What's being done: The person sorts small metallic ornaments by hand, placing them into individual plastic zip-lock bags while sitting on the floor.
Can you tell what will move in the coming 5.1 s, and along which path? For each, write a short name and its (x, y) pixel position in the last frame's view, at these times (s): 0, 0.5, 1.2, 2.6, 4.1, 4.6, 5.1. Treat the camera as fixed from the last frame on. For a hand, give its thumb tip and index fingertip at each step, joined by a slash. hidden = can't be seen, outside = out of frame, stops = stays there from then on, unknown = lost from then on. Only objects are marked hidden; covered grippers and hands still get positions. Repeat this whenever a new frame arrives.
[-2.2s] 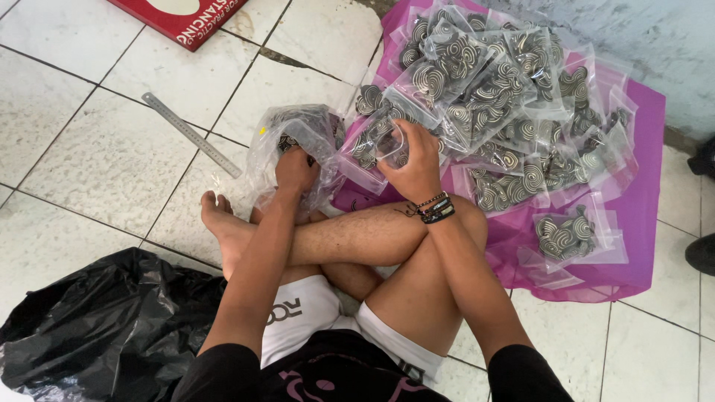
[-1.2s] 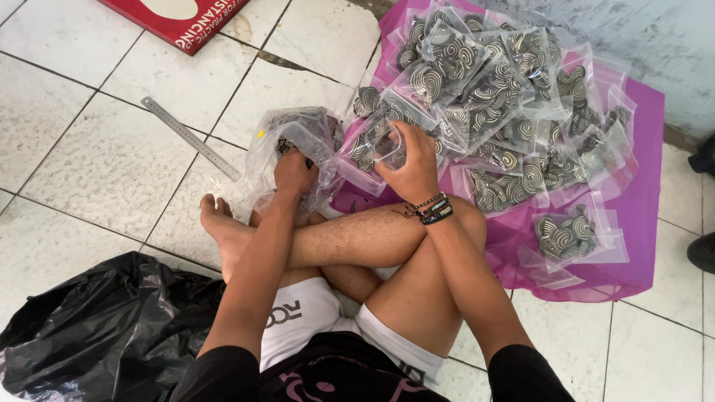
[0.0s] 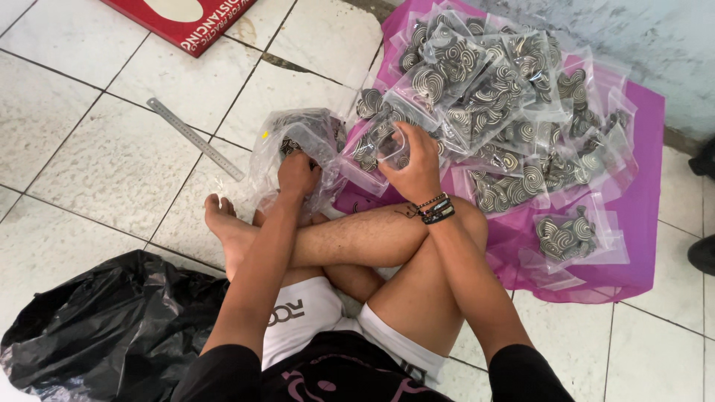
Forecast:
handful of dark spiral ornaments: hidden hidden hidden hidden (312, 160) (300, 147) (359, 137)
left hand: (319, 166)/(312, 163) (316, 156)/(309, 150) (317, 152)/(313, 159) (308, 156)/(306, 161) (315, 157)/(319, 149) (302, 156)/(306, 142) (366, 148)/(370, 128)
right hand: (381, 158)/(395, 125) (382, 154)/(395, 121) (383, 151)/(397, 118) (390, 150)/(406, 117) (386, 164)/(395, 129) (374, 171)/(385, 131) (373, 174)/(391, 126)

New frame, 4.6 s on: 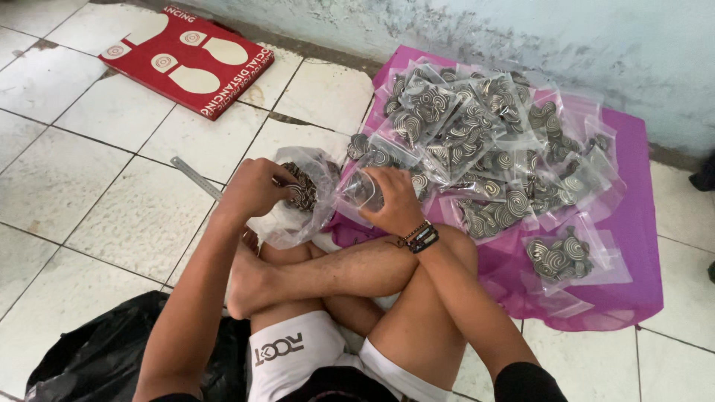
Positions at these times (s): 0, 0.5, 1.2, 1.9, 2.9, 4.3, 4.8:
small clear zip-lock bag: (361, 191) (362, 188) (367, 187) (376, 183) (382, 175) stops
handful of dark spiral ornaments: (289, 188) (335, 175) (358, 173) hidden hidden hidden hidden
left hand: (291, 196)/(294, 183) (342, 183)/(345, 167) (360, 182)/(366, 172) (375, 184)/(386, 188) (345, 204)/(312, 164) (306, 197)/(303, 196) (310, 200)/(308, 201)
right hand: (357, 205)/(362, 169) (356, 207)/(368, 165) (353, 204)/(371, 163) (361, 197)/(379, 160) (370, 187)/(390, 155) (371, 177)/(399, 147) (369, 180)/(391, 151)

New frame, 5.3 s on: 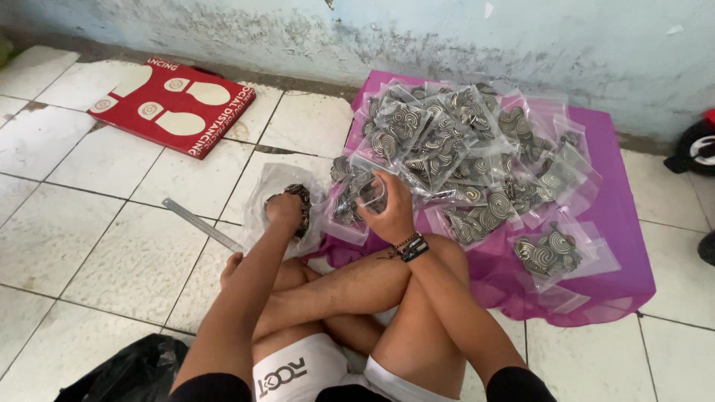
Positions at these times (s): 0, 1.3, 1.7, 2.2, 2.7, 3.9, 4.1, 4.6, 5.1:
small clear zip-lock bag: (371, 194) (361, 203) (351, 205) (361, 202) (367, 201) (372, 198) stops
handful of dark spiral ornaments: hidden (278, 187) (306, 172) (350, 182) (361, 191) hidden hidden hidden hidden
left hand: (293, 215)/(291, 216) (282, 199)/(278, 187) (325, 186)/(316, 168) (364, 196)/(358, 179) (369, 200)/(370, 192) (297, 224)/(296, 229) (303, 229)/(304, 232) (303, 228)/(302, 223) (293, 220)/(289, 194)
right hand: (361, 202)/(373, 172) (353, 212)/(362, 179) (343, 218)/(352, 181) (345, 210)/(366, 177) (349, 211)/(370, 177) (359, 202)/(375, 174) stops

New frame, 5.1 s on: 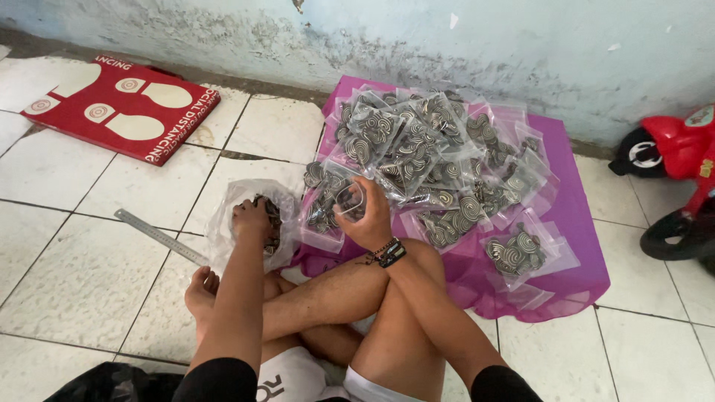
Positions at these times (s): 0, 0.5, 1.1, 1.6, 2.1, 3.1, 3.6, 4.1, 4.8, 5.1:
small clear zip-lock bag: (350, 201) (350, 199) (349, 201) (349, 201) (346, 202) (329, 207) (319, 215) (318, 214) (327, 212) (333, 209)
handful of dark spiral ornaments: hidden hidden hidden hidden hidden (260, 216) (234, 211) (284, 201) (315, 208) hidden
left hand: (265, 227)/(260, 200) (259, 220)/(258, 211) (260, 224)/(259, 221) (263, 226)/(262, 229) (261, 223)/(260, 229) (272, 235)/(258, 225) (251, 220)/(237, 210) (303, 210)/(293, 192) (323, 213)/(326, 212) (324, 211)/(332, 213)
right hand: (337, 206)/(353, 178) (336, 205)/(353, 177) (337, 206)/(353, 177) (338, 207)/(351, 179) (335, 208)/(349, 180) (320, 218)/(330, 184) (307, 232)/(318, 187) (303, 227)/(322, 185) (306, 230)/(325, 186) (317, 225)/(329, 183)

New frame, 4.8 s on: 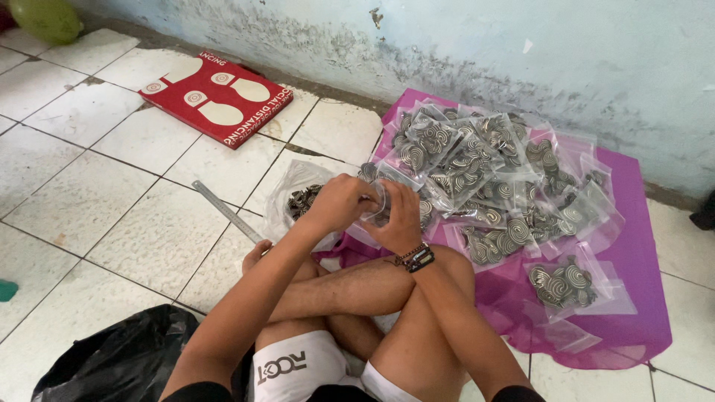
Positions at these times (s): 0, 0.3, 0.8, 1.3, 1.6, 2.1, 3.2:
left hand: (374, 206)/(377, 205) (375, 204)/(382, 207) (373, 200)/(387, 199) (387, 220)/(386, 212) (388, 223)/(390, 215) (388, 218)/(388, 217) (312, 228)/(308, 229)
right hand: (356, 218)/(380, 180) (366, 216)/(384, 179) (366, 216)/(384, 180) (375, 213)/(384, 182) (380, 217)/(383, 184) (375, 213)/(383, 181) (383, 205)/(396, 179)

